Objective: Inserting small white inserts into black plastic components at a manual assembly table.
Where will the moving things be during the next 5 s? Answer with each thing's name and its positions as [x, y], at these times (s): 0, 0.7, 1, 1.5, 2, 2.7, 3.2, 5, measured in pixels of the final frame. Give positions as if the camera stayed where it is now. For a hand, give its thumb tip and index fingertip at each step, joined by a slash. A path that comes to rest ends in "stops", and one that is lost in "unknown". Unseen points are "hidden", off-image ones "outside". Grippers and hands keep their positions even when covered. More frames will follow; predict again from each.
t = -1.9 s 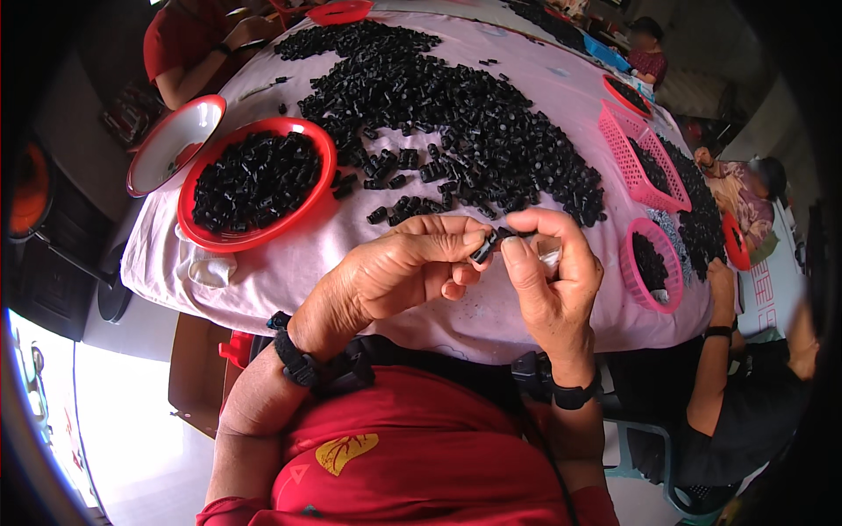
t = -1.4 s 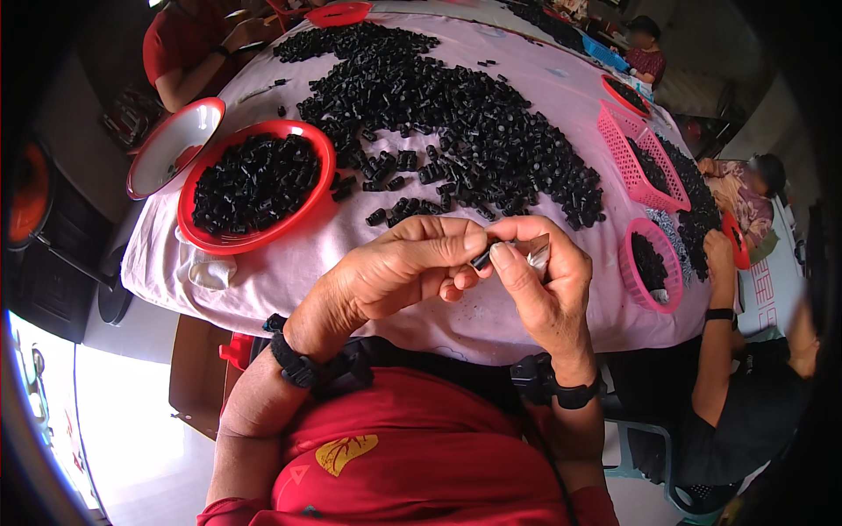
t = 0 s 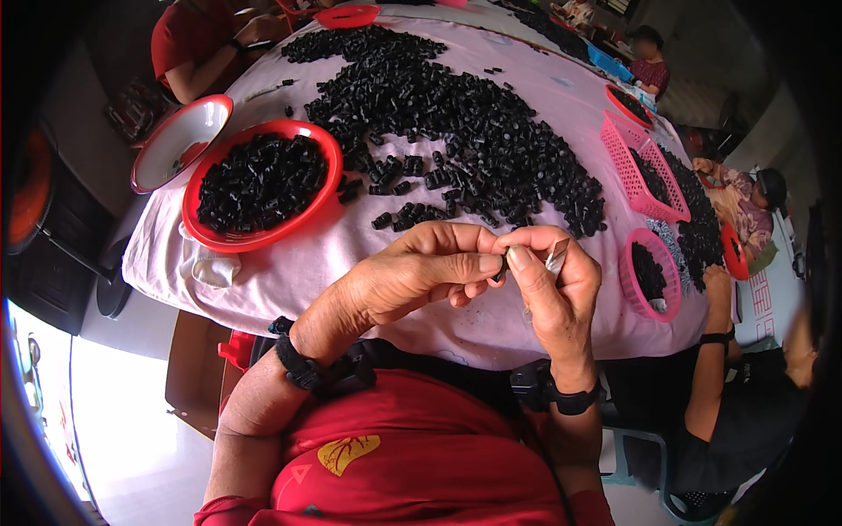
small black plastic component: [501, 270] [496, 250] [497, 254] [499, 254] [499, 255] [493, 277] [495, 274] [506, 277]
small blade with white-wrapped handle: [555, 259] [530, 268] [524, 268] [523, 268] [522, 269] [543, 269] [549, 263] [556, 265]
left hand: [493, 263]/[509, 260] [479, 243]/[494, 243] [482, 250]/[494, 245] [482, 251]/[495, 244] [480, 251]/[495, 247] [490, 262]/[516, 254] [490, 257]/[505, 269] [498, 274]/[520, 267]
right hand: [518, 252]/[509, 244] [481, 272]/[512, 268] [477, 277]/[510, 267] [473, 275]/[514, 273] [476, 275]/[506, 265] [503, 263]/[498, 245] [509, 254]/[506, 256] [518, 254]/[509, 248]

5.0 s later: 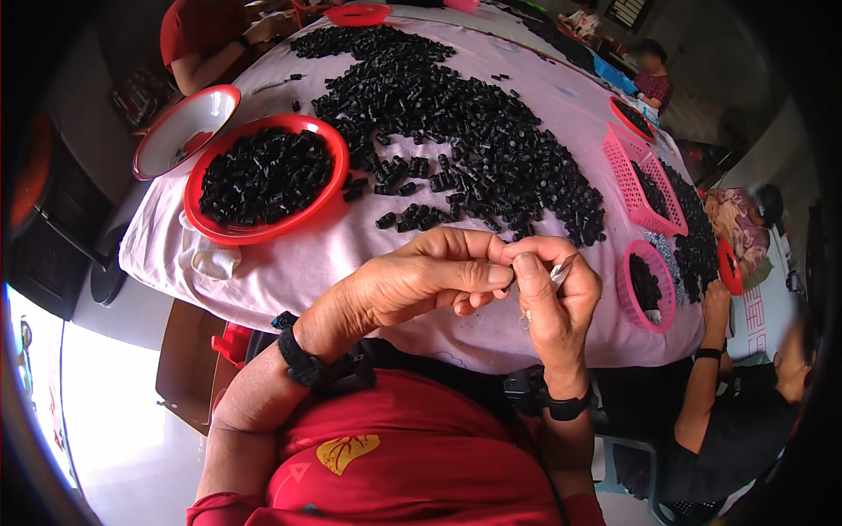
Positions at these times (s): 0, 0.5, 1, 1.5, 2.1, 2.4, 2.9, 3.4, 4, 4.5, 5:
small black plastic component: [510, 281] [514, 273] [511, 277] [503, 255] [375, 140] hidden hidden hidden hidden hidden hidden
small black plastic component: hidden hidden hidden hidden hidden hidden hidden [467, 218] [490, 248] [493, 244] [499, 247]
small blade with white-wrapped handle: [559, 272] [565, 271] [560, 272] [538, 274] [533, 275] [542, 269] [520, 272] [527, 273] [531, 273] [536, 272] [543, 271]
left hand: [503, 278]/[523, 272] [506, 288]/[523, 271] [500, 268]/[517, 265] [489, 248]/[509, 246] [353, 135]/[365, 137] [292, 126]/[313, 125] [408, 234]/[408, 220] [459, 220]/[463, 209] [475, 236]/[487, 232] [476, 236]/[487, 230] [478, 244]/[488, 228]
right hand: [523, 260]/[515, 254] [529, 258]/[518, 253] [526, 257]/[517, 248] [491, 274]/[519, 277] [495, 264]/[523, 284] [504, 257]/[527, 276] [488, 267]/[508, 274] [493, 263]/[511, 264] [488, 269]/[508, 261] [501, 262]/[512, 252] [506, 261]/[511, 242]

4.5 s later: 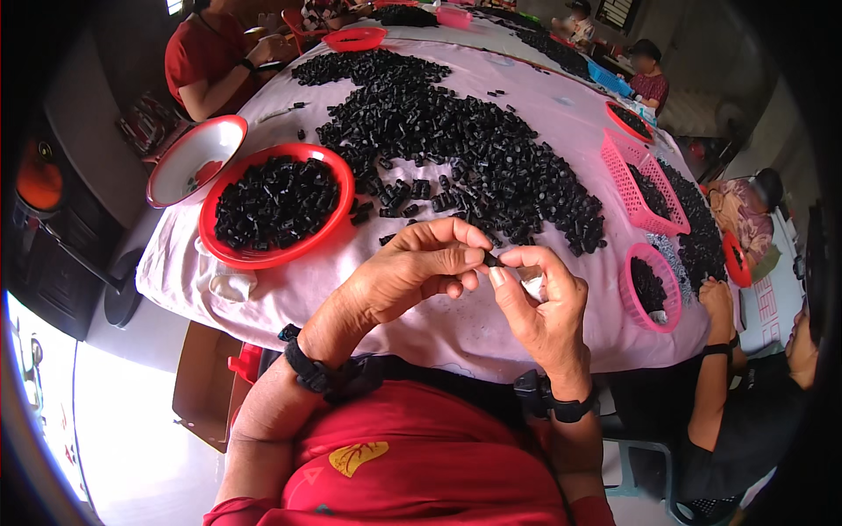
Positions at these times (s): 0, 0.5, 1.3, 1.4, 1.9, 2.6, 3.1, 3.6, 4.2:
small black plastic component: [491, 259] [495, 261] [489, 274] stops
small blade with white-wrapped handle: [533, 283] [539, 281] [541, 287] [541, 286] [520, 286] stops
left hand: [473, 252]/[484, 246] [475, 260]/[484, 244] [481, 268]/[501, 261] stops
right hand: [499, 276]/[509, 265] [503, 274]/[507, 255] [505, 278]/[514, 257] [503, 279]/[516, 260] [466, 301]/[510, 284] stops

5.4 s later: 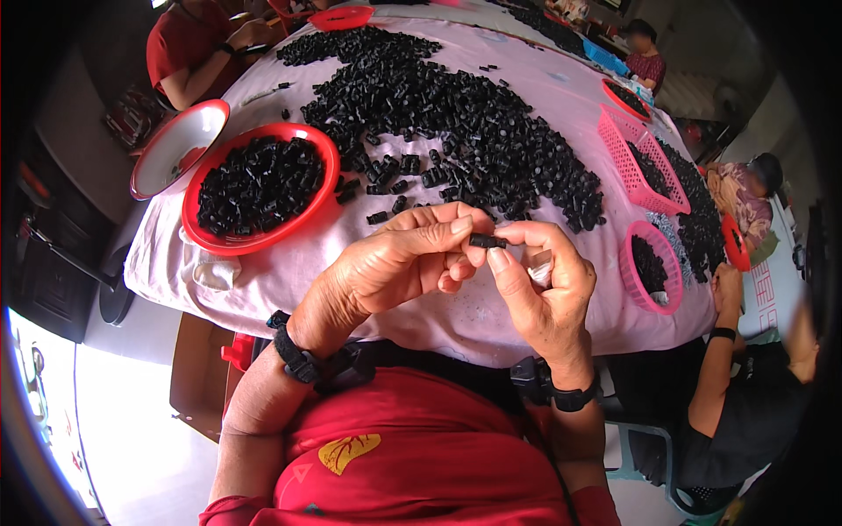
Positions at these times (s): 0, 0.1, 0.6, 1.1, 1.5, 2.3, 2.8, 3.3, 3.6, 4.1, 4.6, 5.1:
small blade with white-wrapped handle: [538, 268] [541, 269] [525, 277] [520, 263] [516, 262] [509, 269] [518, 264] [515, 264] [513, 264] [506, 268] [528, 269] [522, 272]
left hand: [469, 232]/[492, 228] [469, 225]/[493, 221] [472, 227]/[496, 229] [478, 236]/[508, 233] [478, 237]/[508, 233] [479, 238]/[504, 234] [473, 238]/[500, 236] [474, 237]/[499, 238] [474, 237]/[499, 238] [473, 236]/[499, 239] [466, 224]/[488, 229] [474, 229]/[494, 227]
right hand: [493, 262]/[502, 235] [496, 259]/[507, 235] [475, 268]/[504, 257] [462, 275]/[502, 253] [459, 279]/[504, 254] [458, 278]/[495, 261] [464, 273]/[505, 259] [461, 273]/[504, 258] [458, 276]/[502, 257] [457, 273]/[495, 257] [491, 258]/[496, 232] [480, 259]/[501, 252]

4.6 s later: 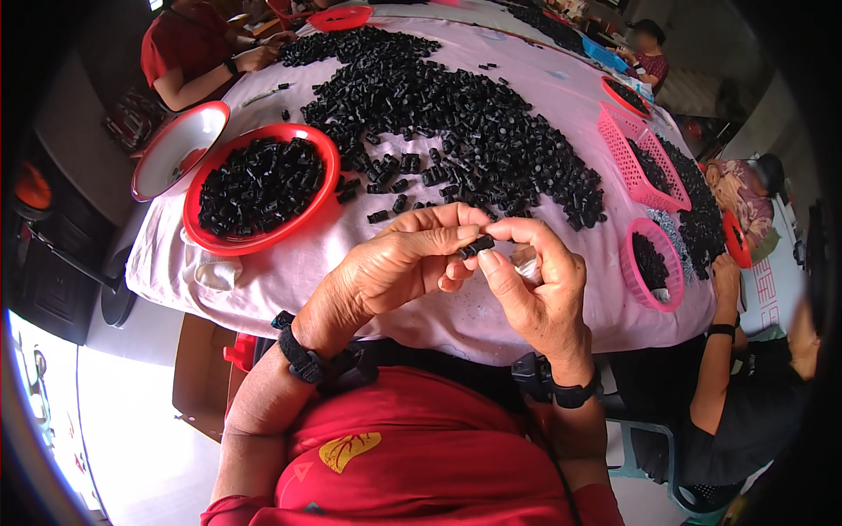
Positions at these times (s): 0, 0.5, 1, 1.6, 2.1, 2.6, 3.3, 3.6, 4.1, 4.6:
small blade with white-wrapped handle: [528, 267] [523, 269] [524, 261] [515, 257] [513, 259] [509, 264] [516, 260] [513, 259] [508, 260] [530, 265]
left hand: [466, 222]/[487, 228] [474, 227]/[494, 226] stops
right hand: [491, 257]/[496, 231] [481, 257]/[501, 250] [474, 263]/[504, 254] [462, 271]/[500, 250] [462, 268]/[501, 254] [464, 268]/[494, 258] [461, 275]/[505, 254] [460, 274]/[501, 253] [464, 266]/[498, 258] [485, 251]/[504, 232]

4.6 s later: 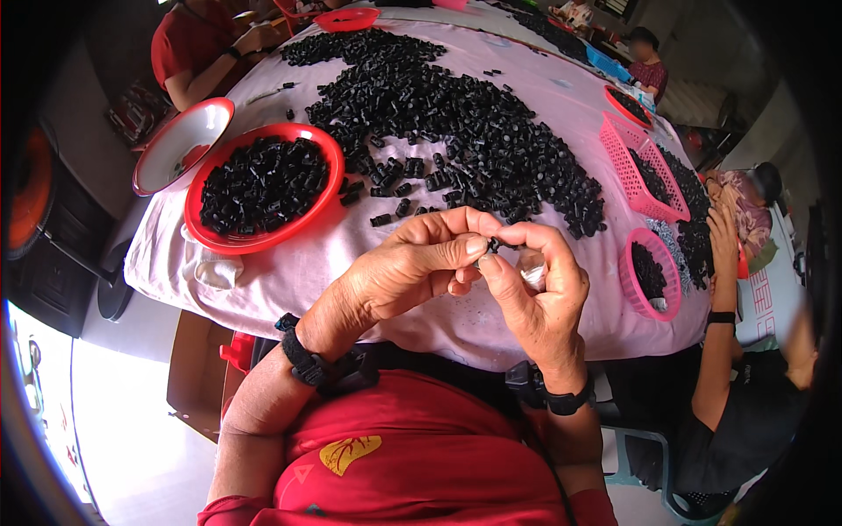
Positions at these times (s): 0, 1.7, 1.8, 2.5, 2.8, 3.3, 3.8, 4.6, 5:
left hand: [481, 239]/[502, 233] [489, 241]/[509, 237] [489, 241]/[510, 237] [490, 244]/[512, 238] [490, 244]/[511, 240] [488, 241]/[509, 237] [488, 240]/[508, 235] [477, 219]/[498, 230] [480, 233]/[499, 236]
right hand: [489, 258]/[508, 239] [473, 276]/[501, 269] [473, 276]/[500, 270] [478, 276]/[512, 268] [474, 278]/[510, 269] [473, 273]/[508, 268] [475, 273]/[508, 270] [508, 258]/[516, 239] [509, 256]/[511, 229]

